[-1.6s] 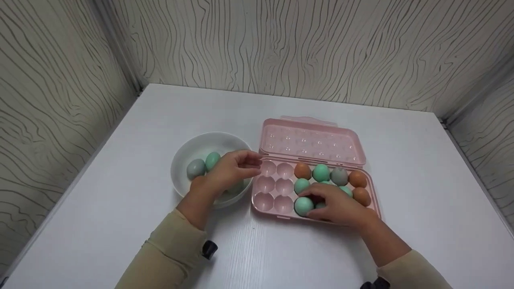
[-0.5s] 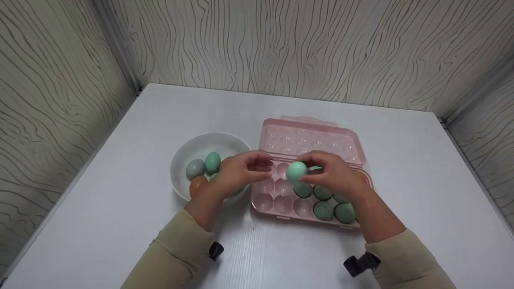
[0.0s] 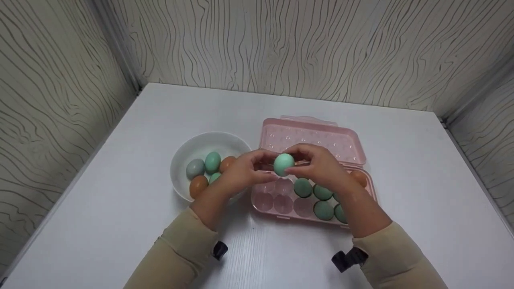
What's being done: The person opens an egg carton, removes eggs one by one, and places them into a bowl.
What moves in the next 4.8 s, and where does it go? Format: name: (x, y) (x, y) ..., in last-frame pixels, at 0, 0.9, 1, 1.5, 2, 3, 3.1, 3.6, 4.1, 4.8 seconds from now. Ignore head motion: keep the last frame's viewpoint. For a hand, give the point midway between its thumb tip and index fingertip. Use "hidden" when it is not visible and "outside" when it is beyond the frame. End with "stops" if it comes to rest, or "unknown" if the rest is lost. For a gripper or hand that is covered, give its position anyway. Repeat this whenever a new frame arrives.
mint green egg: (284, 165) (263, 159) (258, 157) (245, 157) (243, 162) (242, 163) (242, 163) (240, 167) stops
left hand: (287, 174) (275, 166) (270, 164) (256, 164) (253, 168) (252, 167) (251, 166) (247, 164) (252, 158) (270, 165)
right hand: (289, 171) (283, 165) (285, 165) (290, 165) (290, 167) (291, 168) (290, 168) (292, 167) (306, 162) (310, 182)

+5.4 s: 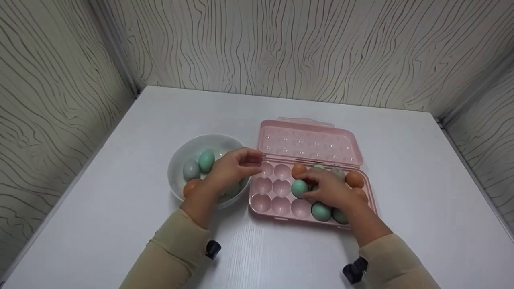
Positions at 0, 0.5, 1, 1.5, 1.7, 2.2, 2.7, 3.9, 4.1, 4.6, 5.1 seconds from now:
mint green egg: (300, 189) (302, 181) (287, 164) (273, 162) (271, 160) (249, 148) (232, 146) (235, 151) (233, 152) (228, 160) (228, 160)
left hand: (270, 169) (271, 169) (280, 171) (284, 171) (282, 169) (259, 156) (241, 153) (242, 157) (240, 157) (236, 154) (237, 151)
right hand: (303, 193) (306, 186) (292, 171) (279, 168) (276, 167) (287, 161) (293, 163) (297, 164) (298, 164) (305, 163) (315, 161)

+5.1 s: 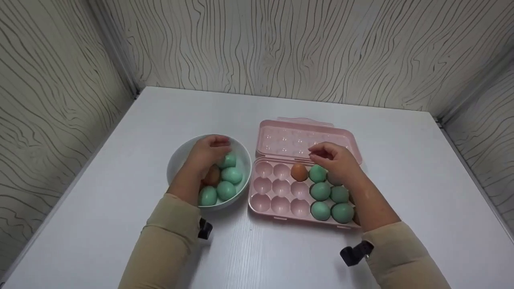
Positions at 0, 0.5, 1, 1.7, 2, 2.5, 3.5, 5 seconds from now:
brown egg: (299, 172) (299, 172) (298, 171) (301, 164) (302, 161) (289, 159) (262, 155) (239, 156)
left hand: (237, 151) (249, 152) (252, 154) (253, 156) (255, 156) (265, 159) (275, 163) (249, 162)
right hand: (314, 161) (307, 167) (301, 178) (306, 171) (308, 168) (294, 167) (272, 159) (287, 162)

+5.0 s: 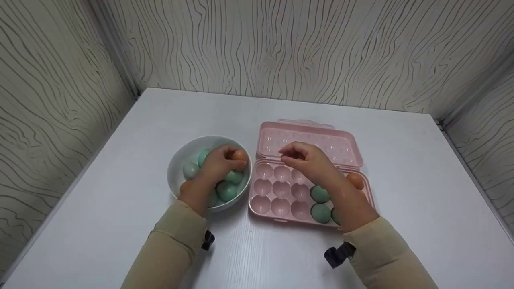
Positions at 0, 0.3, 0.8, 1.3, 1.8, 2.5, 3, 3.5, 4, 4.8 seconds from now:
left hand: (249, 164) (249, 164) (249, 163) (245, 160) (242, 165) (238, 157) (253, 156) (270, 166) (274, 170) (281, 177)
right hand: (287, 164) (287, 164) (288, 165) (289, 165) (293, 165) (317, 164) (335, 185) (331, 210) (325, 221) (327, 214)

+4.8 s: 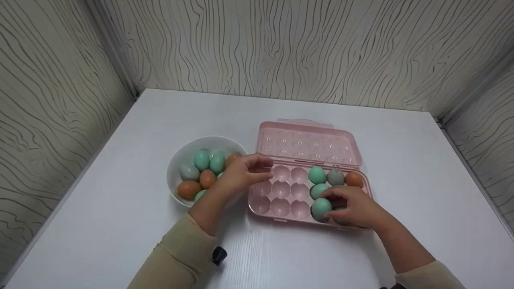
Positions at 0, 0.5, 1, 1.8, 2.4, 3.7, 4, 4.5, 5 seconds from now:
mint green egg: (321, 210) (318, 188) (295, 172) (267, 159) (242, 159) (240, 168) stops
left hand: (280, 176) (288, 179) (298, 179) (277, 167) (252, 166) (247, 172) (245, 173) (241, 168) (246, 164)
right hand: (326, 213) (323, 191) (300, 179) (293, 166) (300, 165) (301, 168) (303, 168) (313, 166) (324, 169)

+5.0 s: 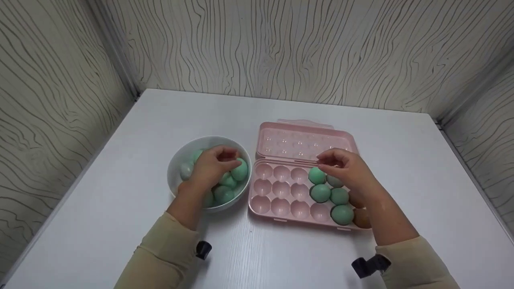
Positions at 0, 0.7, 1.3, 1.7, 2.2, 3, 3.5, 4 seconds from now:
mint green egg: (320, 193) (320, 193) (318, 193) (319, 193) (318, 176) (288, 167) (280, 166) (262, 160)
left hand: (246, 164) (257, 167) (260, 167) (264, 169) (269, 170) (290, 175) (289, 173) (272, 167)
right hand: (323, 170) (329, 194) (322, 197) (322, 197) (324, 184) (293, 173) (284, 173) (290, 168)

